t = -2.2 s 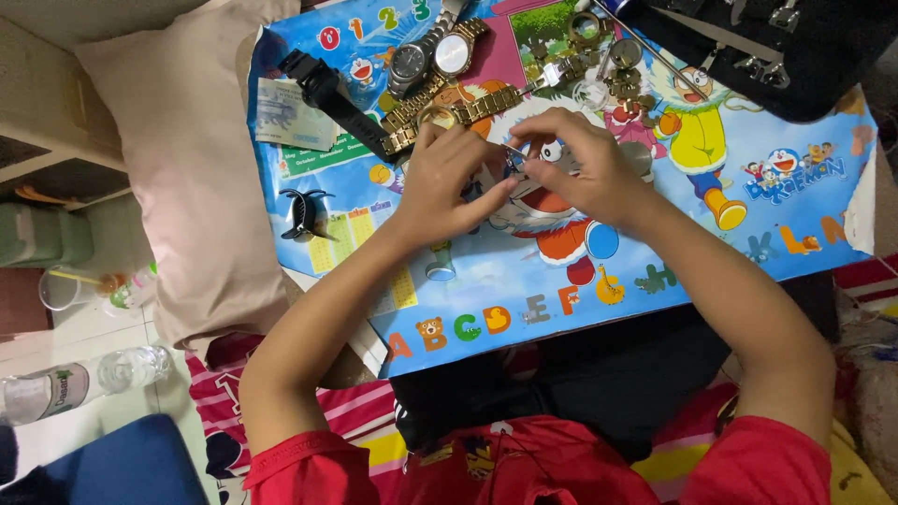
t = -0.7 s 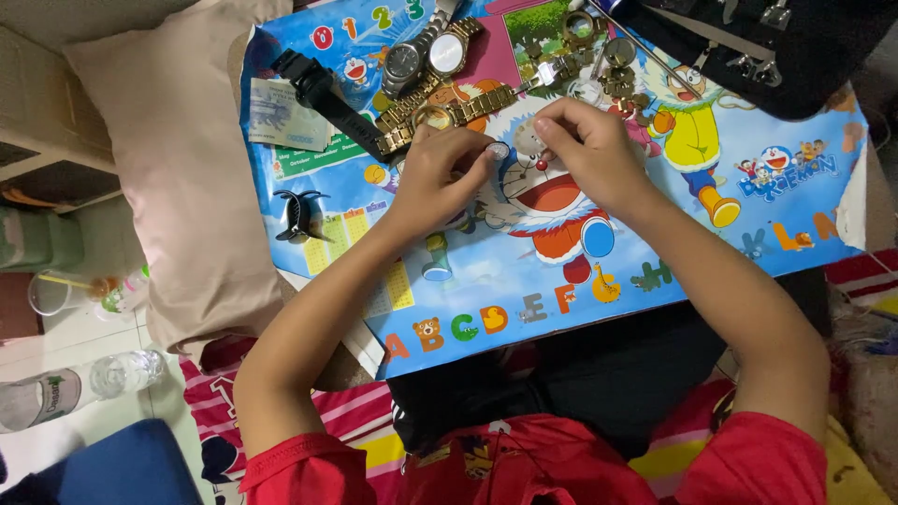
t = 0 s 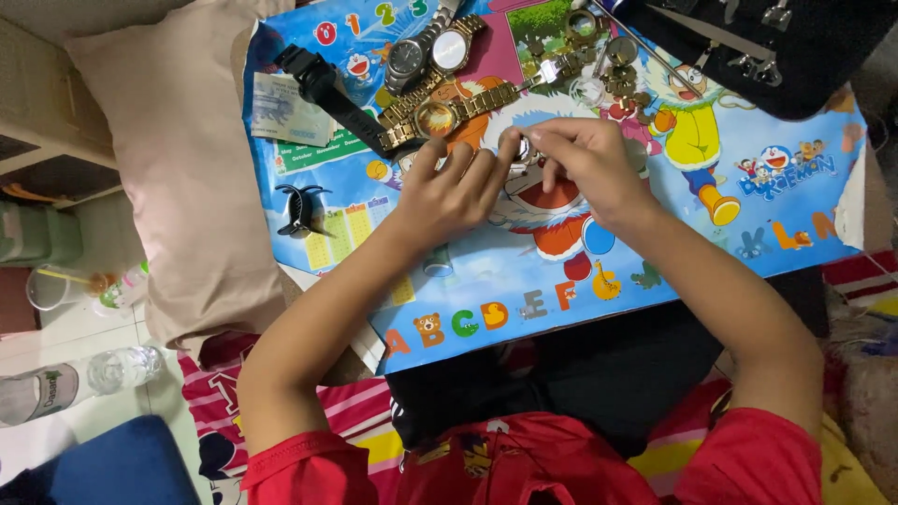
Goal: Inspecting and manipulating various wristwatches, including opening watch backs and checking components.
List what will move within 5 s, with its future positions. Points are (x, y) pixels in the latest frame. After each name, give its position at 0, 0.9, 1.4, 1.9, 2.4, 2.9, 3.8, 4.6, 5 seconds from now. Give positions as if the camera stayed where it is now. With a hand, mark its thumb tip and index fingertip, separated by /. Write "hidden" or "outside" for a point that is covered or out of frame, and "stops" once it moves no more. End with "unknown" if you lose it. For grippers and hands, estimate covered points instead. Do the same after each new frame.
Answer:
round gold watch dial: (518, 146) (507, 153) (517, 178) (534, 193) (539, 210) (531, 206) (518, 193) stops
left hand: (493, 148)/(509, 132) (506, 150)/(504, 121) (499, 170)/(503, 169) (511, 200)/(501, 199) (538, 228)/(526, 230) (526, 212)/(517, 225) (507, 198)/(507, 209) (505, 191)/(509, 202) (510, 196)/(511, 205)
right hand: (537, 134)/(519, 144) (523, 169)/(514, 145) (510, 179)/(510, 169) (548, 189)/(544, 197) (552, 211)/(554, 218) (544, 196)/(555, 203) (519, 194)/(516, 188) (532, 177)/(522, 191) (520, 193)/(521, 201)

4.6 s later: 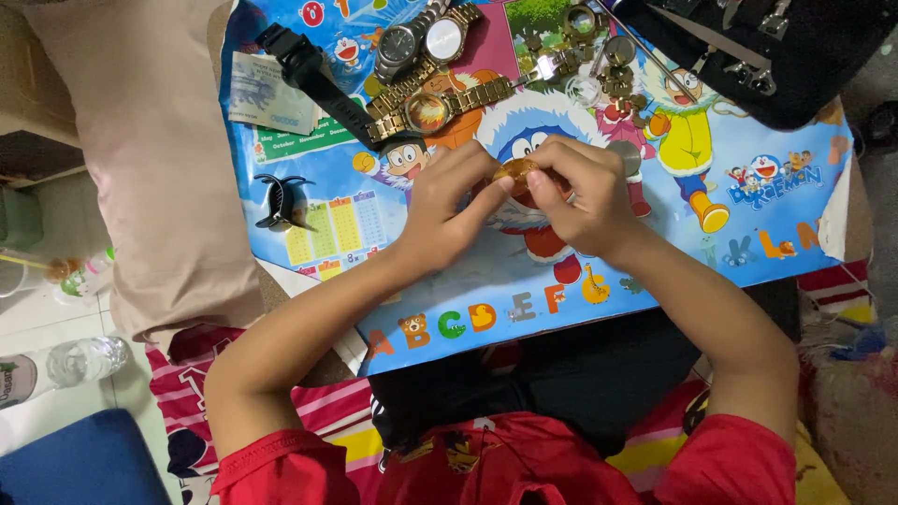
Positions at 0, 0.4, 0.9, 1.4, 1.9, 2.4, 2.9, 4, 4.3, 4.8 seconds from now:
left hand: (506, 178)/(509, 190) (510, 184)/(510, 194) (509, 175)/(506, 192) (506, 179)/(512, 183) (503, 169)/(504, 181) (498, 158)/(496, 183) (501, 163)/(503, 189) (499, 166)/(504, 187) (496, 162)/(504, 186) (506, 171)/(507, 191)
right hand: (533, 165)/(521, 180) (521, 181)/(520, 189) (522, 180)/(521, 188) (530, 175)/(531, 179) (522, 181)/(523, 183) (543, 164)/(522, 186) (535, 181)/(515, 174) (535, 193)/(512, 167) (543, 192)/(519, 165) (537, 193)/(510, 165)

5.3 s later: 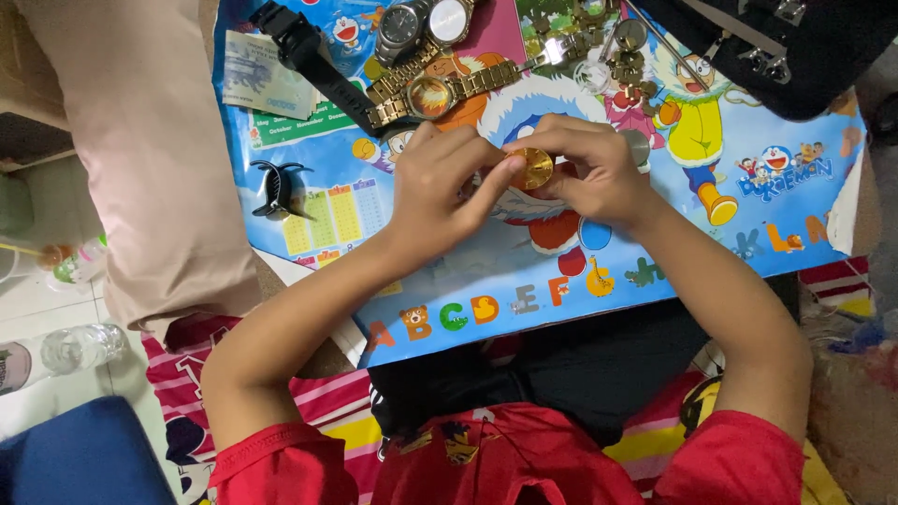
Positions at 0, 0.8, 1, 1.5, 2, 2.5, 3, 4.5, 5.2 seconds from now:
round gold watch dial: (530, 168) (537, 172) (537, 174) (533, 177) (517, 141) (515, 131) (517, 126) (518, 130) (514, 136)
left hand: (521, 159)/(503, 175) (530, 165)/(505, 179) (531, 167)/(509, 179) (530, 167)/(510, 177) (509, 142)/(518, 128) (504, 145)/(516, 115) (510, 145)/(510, 103) (517, 153)/(514, 113) (522, 163)/(506, 120)
right hand: (528, 178)/(510, 155) (531, 182)/(518, 165) (535, 178)/(521, 163) (530, 181)/(519, 161) (527, 143)/(523, 127) (524, 142)/(524, 117) (530, 135)/(521, 104) (527, 141)/(521, 111) (528, 145)/(511, 115)

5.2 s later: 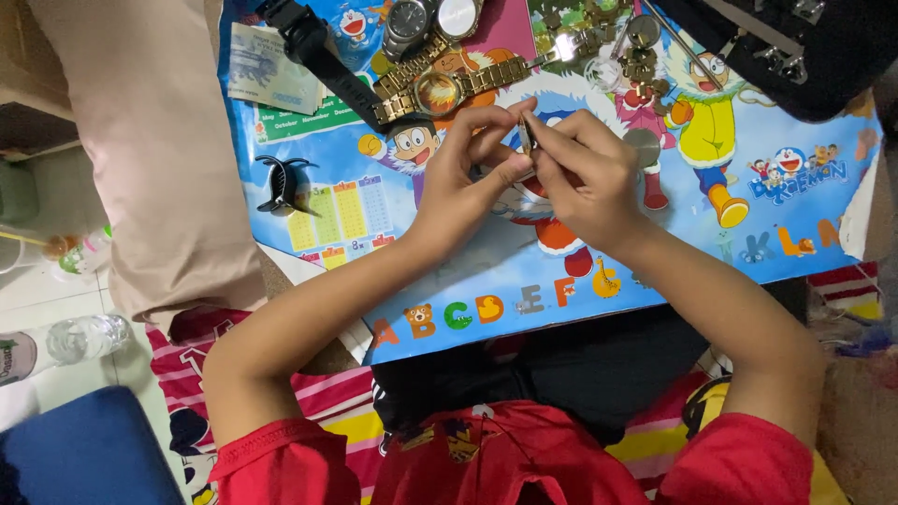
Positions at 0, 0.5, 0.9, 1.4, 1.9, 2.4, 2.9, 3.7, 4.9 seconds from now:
round gold watch dial: (526, 133) (525, 127) (543, 124) (536, 127) (530, 127) (523, 125) (527, 125) (520, 123) (527, 129)
left hand: (534, 161)/(518, 118) (524, 143)/(518, 89) (520, 132)/(523, 112) (526, 144)/(528, 112) (523, 137)/(526, 113) (513, 135)/(516, 124) (515, 139)/(516, 121) (511, 134)/(502, 107) (517, 142)/(515, 137)
right hand: (540, 143)/(524, 112) (537, 158)/(517, 143) (553, 140)/(549, 164) (547, 138)/(536, 147) (542, 135)/(521, 121) (534, 141)/(520, 118) (537, 136)/(540, 124) (537, 137)/(542, 134) (539, 135)/(537, 124)

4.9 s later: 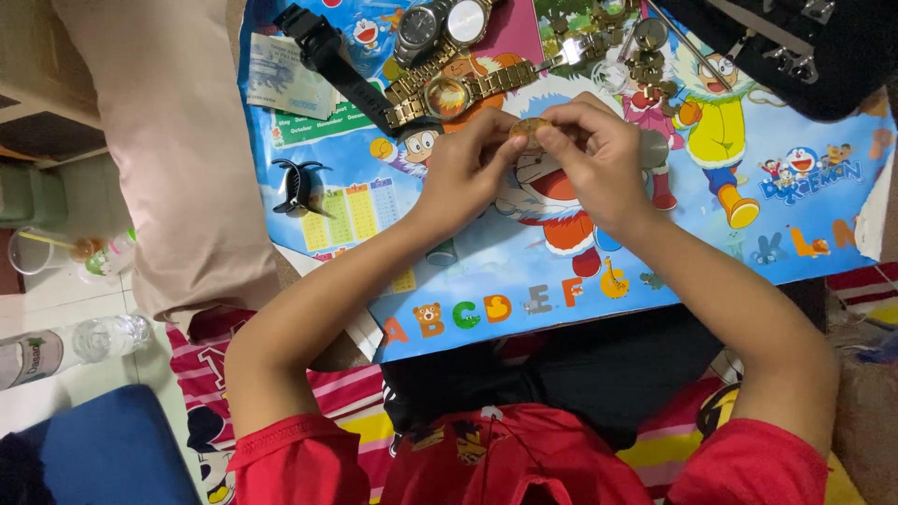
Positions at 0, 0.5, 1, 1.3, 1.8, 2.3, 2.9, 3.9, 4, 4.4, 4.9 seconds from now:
round gold watch dial: (530, 130) (530, 134) (529, 136) (526, 125) (476, 97) (424, 63) hidden hidden hidden hidden hidden
gold watch case with link bracelet: (448, 95) (448, 95) (448, 95) (448, 95) (448, 95) (442, 99) (472, 83) (469, 69) (467, 70) (454, 84) (462, 112)
left hand: (520, 143)/(519, 139) (526, 147)/(525, 139) (519, 144)/(527, 140) (517, 136)/(522, 127) (468, 103)/(471, 98) (418, 74)/(424, 66) (468, 73)/(460, 82) (460, 67)/(457, 67) (461, 72)/(458, 72) (457, 105)/(444, 32) (473, 115)/(452, 99)
right hand: (542, 136)/(540, 126) (539, 139)/(542, 134) (539, 131)/(533, 140) (540, 128)/(533, 135) (547, 131)/(540, 100) (538, 110)/(530, 73) (479, 108)/(486, 68) (475, 99)/(486, 60) (473, 103)/(485, 60) (483, 118)/(471, 71) (486, 125)/(468, 94)

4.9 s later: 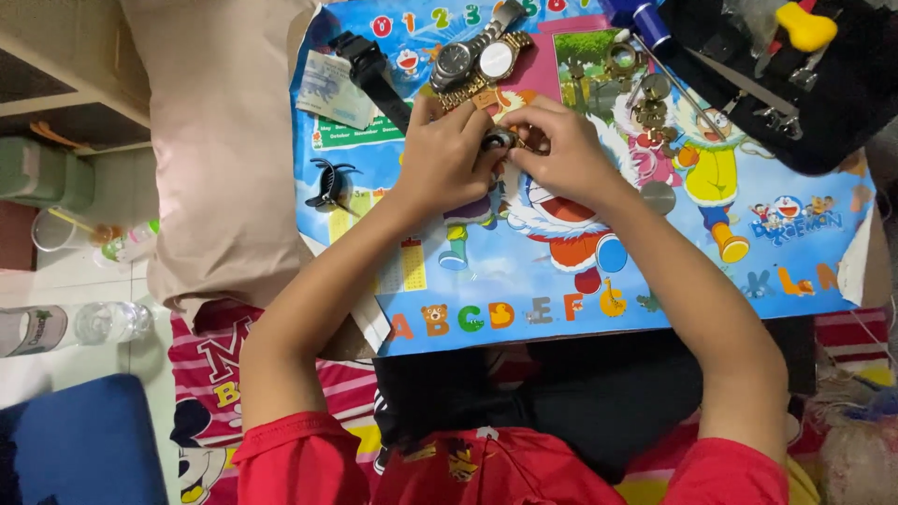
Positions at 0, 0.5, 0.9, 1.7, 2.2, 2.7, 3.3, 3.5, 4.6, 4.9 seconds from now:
gold watch case with link bracelet: (497, 142) (497, 149) (496, 148) (501, 144) (503, 144) (505, 140) (513, 145) (502, 147) (522, 110) (517, 119)
left hand: (504, 146)/(488, 130) (500, 155)/(499, 130) (493, 153)/(501, 127) (496, 148)/(506, 122) (494, 169)/(490, 157) (497, 153)/(507, 133) (495, 155)/(495, 124) (474, 147)/(494, 127) (499, 163)/(500, 113) (505, 152)/(512, 99)
right hand: (513, 157)/(500, 128) (516, 162)/(502, 135) (518, 154)/(503, 132) (518, 143)/(513, 130) (518, 145)/(513, 130) (523, 127)/(514, 127) (514, 162)/(504, 128) (513, 163)/(511, 131) (540, 131)/(532, 90) (530, 133)/(525, 106)

